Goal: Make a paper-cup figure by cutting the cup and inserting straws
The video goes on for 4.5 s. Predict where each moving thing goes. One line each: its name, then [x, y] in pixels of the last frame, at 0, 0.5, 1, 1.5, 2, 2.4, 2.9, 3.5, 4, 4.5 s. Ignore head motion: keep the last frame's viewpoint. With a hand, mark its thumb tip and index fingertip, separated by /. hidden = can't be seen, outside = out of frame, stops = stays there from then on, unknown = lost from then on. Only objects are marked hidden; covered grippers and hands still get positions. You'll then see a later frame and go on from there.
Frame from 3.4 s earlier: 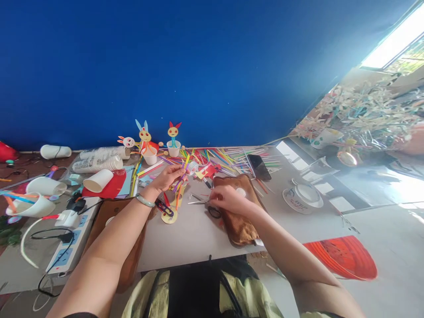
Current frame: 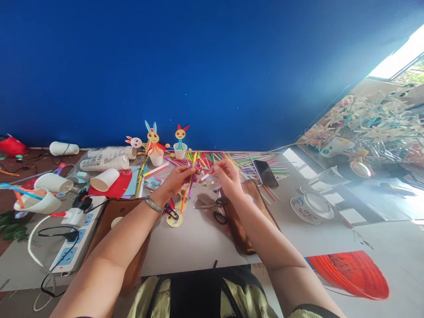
clear tape roll: [204, 175] [204, 181] [205, 189] [205, 191] [206, 193] [207, 186] [203, 186] [203, 189] stops
left hand: [198, 168]/[199, 172] [199, 171]/[197, 175] [202, 177]/[200, 178] [203, 178]/[200, 182] [202, 179]/[200, 184] [202, 177]/[198, 182] [200, 179]/[196, 185] stops
right hand: [214, 164]/[215, 168] [204, 169]/[206, 172] [202, 174]/[204, 177] [201, 175]/[202, 178] [201, 175]/[202, 178] [203, 172]/[206, 175] [203, 176]/[202, 178] [201, 178]/[201, 181] [200, 179]/[201, 182] [201, 180]/[202, 178]

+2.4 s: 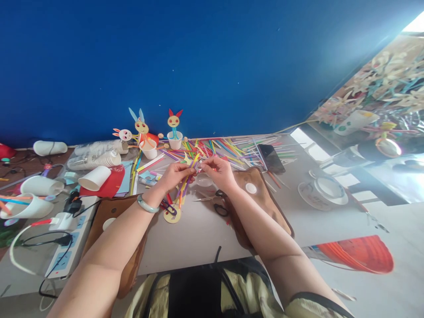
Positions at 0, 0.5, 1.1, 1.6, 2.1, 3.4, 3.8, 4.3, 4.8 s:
yellow and purple straw bundle: [190, 170] [191, 173] [192, 173] [194, 173] [194, 173] [198, 167] [199, 167] [193, 164] [188, 166]
clear tape roll: [204, 179] [201, 179] [201, 182] [201, 183] [201, 183] [200, 184] [200, 183] [199, 171] [195, 172]
left hand: [198, 170]/[195, 175] [196, 171]/[193, 177] [196, 173]/[190, 180] [195, 174]/[189, 181] [195, 173]/[192, 181] [195, 172]/[197, 172] [199, 172]/[198, 177] [193, 166]/[194, 170] [191, 163]/[191, 168]
right hand: [199, 164]/[202, 167] [199, 168]/[199, 171] [197, 171]/[197, 174] [197, 172]/[197, 175] [198, 172]/[198, 170] [197, 168]/[206, 163] [195, 166]/[205, 163] [195, 169]/[204, 160] [197, 175]/[195, 163]

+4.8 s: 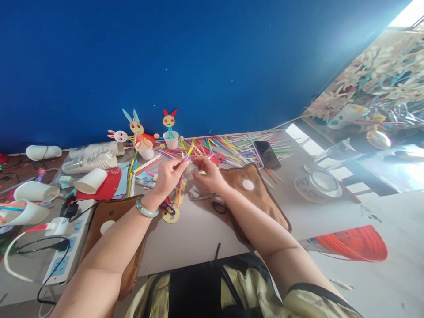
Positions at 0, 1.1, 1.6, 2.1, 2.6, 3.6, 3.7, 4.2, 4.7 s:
yellow and purple straw bundle: [185, 165] [187, 170] [188, 170] [190, 170] [189, 169] [192, 169] [191, 170] [193, 172] [195, 175]
clear tape roll: [192, 171] [204, 174] [207, 175] [205, 174] [203, 171] [200, 192] stops
left hand: [187, 162]/[188, 167] [193, 165]/[195, 168] [194, 167]/[195, 168] [197, 169]/[196, 172] [195, 167]/[194, 170] [195, 167]/[196, 172] [194, 167]/[196, 171] [198, 168]/[197, 175] [199, 170]/[202, 170]
right hand: [194, 174]/[192, 162] [204, 170]/[199, 163] [200, 163]/[201, 169] [202, 177]/[201, 170] [206, 173]/[198, 169] [197, 167]/[198, 170] [196, 169]/[196, 172] [198, 165]/[200, 170] [200, 164]/[202, 169]

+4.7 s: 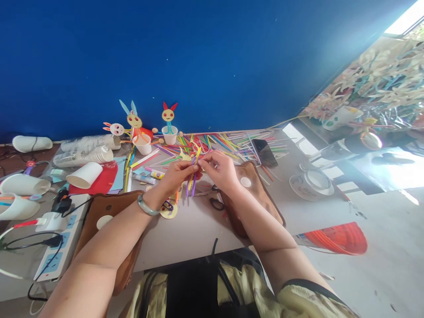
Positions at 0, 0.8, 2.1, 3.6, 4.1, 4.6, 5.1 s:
left hand: [199, 166]/[202, 166] [205, 172]/[203, 175] [202, 170]/[202, 174] [201, 171]/[201, 173] [202, 173]/[201, 175] [202, 171]/[201, 172] [201, 168]/[199, 171]
right hand: [200, 160]/[202, 165] [199, 164]/[200, 166] [197, 165]/[200, 166] [200, 169]/[194, 165] [195, 168]/[195, 169] [196, 165]/[196, 167] [198, 160]/[192, 163]

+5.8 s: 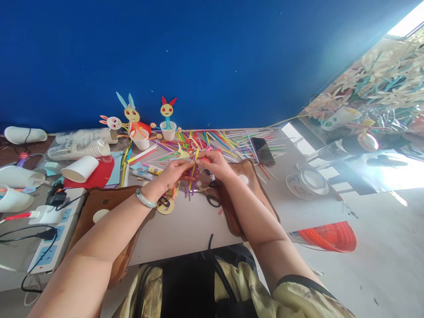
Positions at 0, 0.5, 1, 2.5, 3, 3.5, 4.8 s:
yellow and purple straw bundle: [193, 171] [193, 171] [194, 171] [191, 167] [193, 160] [194, 157] [180, 153]
clear tape roll: [203, 179] [203, 179] [203, 179] [200, 182] [194, 184] [193, 184] [188, 156]
left hand: [198, 161]/[197, 166] [199, 162]/[197, 169] [199, 163]/[197, 167] [199, 165]/[196, 169] [190, 163]/[189, 156] [187, 164]/[193, 152] [182, 148]/[185, 152]
right hand: [195, 161]/[193, 160] [193, 160]/[194, 163] [193, 159]/[194, 162] [193, 157]/[194, 163] [194, 155]/[195, 162] [196, 154]/[199, 163] [185, 166]/[189, 163]

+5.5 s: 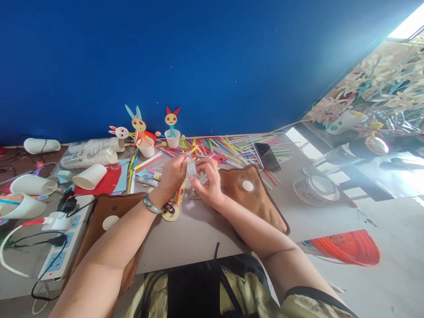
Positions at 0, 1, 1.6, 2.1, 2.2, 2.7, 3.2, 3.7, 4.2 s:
yellow and purple straw bundle: [184, 168] [186, 166] [184, 160] [189, 162] [190, 162] [193, 163] [195, 163] stops
clear tape roll: [193, 169] [194, 173] [196, 174] [202, 191] stops
left hand: [187, 158]/[190, 160] [189, 160]/[190, 166] [184, 154]/[185, 163] [192, 157]/[190, 169] [192, 157]/[191, 169] [194, 159]/[194, 168] [197, 160]/[195, 169] [198, 162]/[198, 169] [198, 165]/[198, 171]
right hand: [192, 176]/[198, 175] [192, 179]/[196, 180] [192, 174]/[204, 182] [200, 171]/[199, 165] [201, 171]/[200, 163] [200, 164]/[197, 159] [203, 162]/[200, 163] stops

